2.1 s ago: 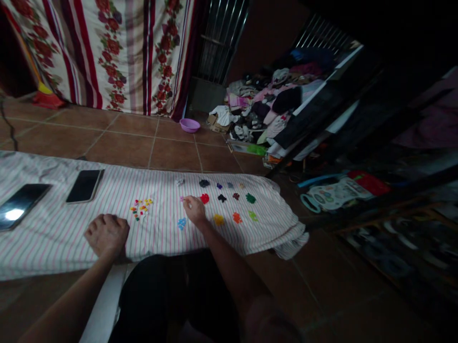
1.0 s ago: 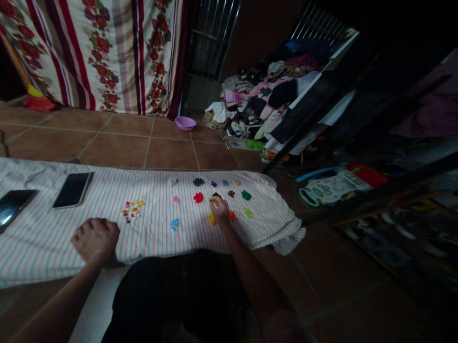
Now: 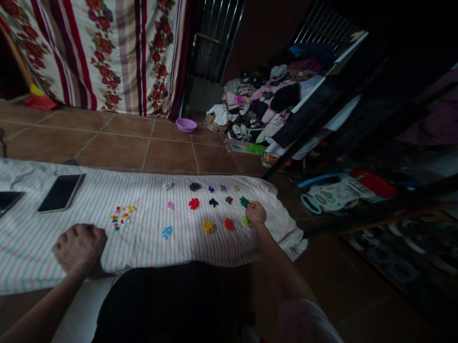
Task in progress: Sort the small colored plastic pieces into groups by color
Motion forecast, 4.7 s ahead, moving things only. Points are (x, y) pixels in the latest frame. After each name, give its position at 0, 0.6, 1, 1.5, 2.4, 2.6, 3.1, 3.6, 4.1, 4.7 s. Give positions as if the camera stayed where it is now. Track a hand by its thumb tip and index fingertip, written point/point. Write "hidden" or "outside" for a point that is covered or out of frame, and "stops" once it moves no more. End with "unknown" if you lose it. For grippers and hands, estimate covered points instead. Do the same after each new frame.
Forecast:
right hand: (252, 206)/(248, 203) (251, 205)/(248, 202) (251, 205)/(247, 201) (243, 206)/(240, 204) (221, 213)/(218, 212) (216, 216)/(213, 215) (204, 219)/(201, 219) (190, 220)/(186, 221) (165, 224)/(161, 224) (138, 231)/(130, 227)

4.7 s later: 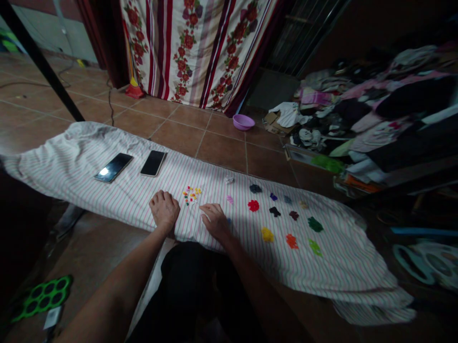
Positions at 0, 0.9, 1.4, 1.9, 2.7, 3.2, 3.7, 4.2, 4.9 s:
small dark green plastic piece: (187, 204) (188, 204) (191, 206) (199, 206) (235, 211) (265, 220) (295, 229) (322, 231) (321, 226)
right hand: (204, 214)/(198, 209) (189, 211)/(186, 205) (192, 211)/(190, 211) (199, 210)/(198, 210) (238, 214)/(234, 217) (268, 225)/(262, 222) (300, 237)/(292, 229) (328, 238)/(321, 231) (326, 232)/(319, 224)

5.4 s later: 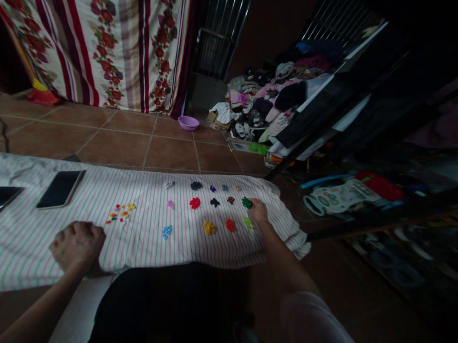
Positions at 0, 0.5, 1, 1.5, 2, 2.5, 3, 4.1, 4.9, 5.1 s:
small yellow plastic piece: hidden hidden hidden hidden (133, 206) (133, 206) (133, 206) (134, 208) (176, 209) (189, 210)
right hand: (252, 208)/(246, 201) (249, 207)/(243, 202) (226, 208)/(220, 205) (193, 212)/(187, 209) (160, 218)/(155, 217) (139, 215)/(130, 211) (138, 211)/(132, 205) (135, 211)/(135, 213) (181, 212)/(175, 212) (194, 214)/(188, 213)

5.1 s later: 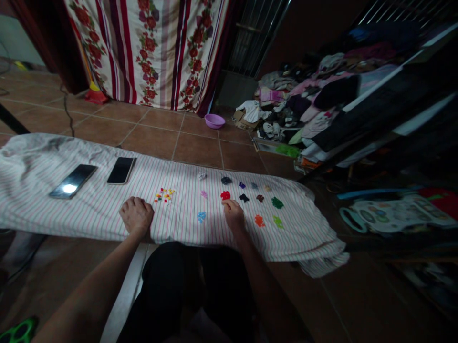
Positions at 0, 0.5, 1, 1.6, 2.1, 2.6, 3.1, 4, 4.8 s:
small yellow plastic piece: (223, 202) (236, 209) (236, 214) (237, 214) (235, 214) hidden hidden hidden hidden
right hand: (227, 206)/(221, 204) (240, 214)/(235, 210) (237, 217)/(232, 213) (236, 217)/(234, 213) (235, 217)/(232, 214) (233, 216)/(230, 214) (207, 212)/(203, 211) (173, 199)/(167, 198) (174, 197)/(171, 196)

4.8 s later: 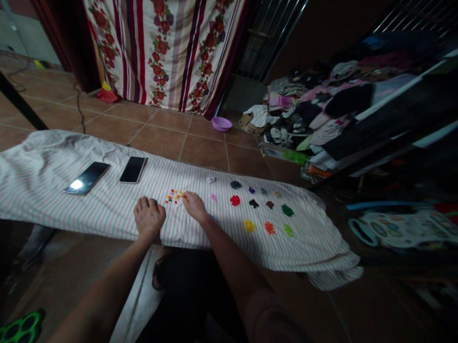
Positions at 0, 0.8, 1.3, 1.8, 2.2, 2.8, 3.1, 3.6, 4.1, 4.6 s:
small yellow plastic piece: (182, 194) (210, 206) (239, 213) (250, 219) (248, 219) (247, 219) (246, 219) (247, 219) hidden hidden
right hand: (184, 199)/(180, 198) (213, 211)/(209, 208) (242, 218)/(237, 214) (256, 224)/(250, 219) (255, 223)/(249, 220) (253, 223)/(247, 219) (249, 223)/(245, 220) (253, 223)/(247, 219) (247, 217)/(241, 213) (211, 210)/(205, 209)

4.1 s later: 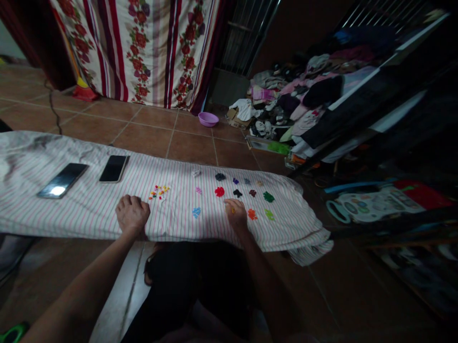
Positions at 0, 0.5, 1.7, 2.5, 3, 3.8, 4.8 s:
small yellow plastic piece: (168, 189) (168, 189) (167, 189) (180, 193) (201, 198) (234, 206) (234, 208)
right hand: (230, 206)/(224, 202) (196, 202)/(190, 201) (170, 190)/(168, 190) (182, 195)/(180, 196) (205, 202)/(200, 199) (237, 209)/(233, 206) (239, 212)/(233, 208)

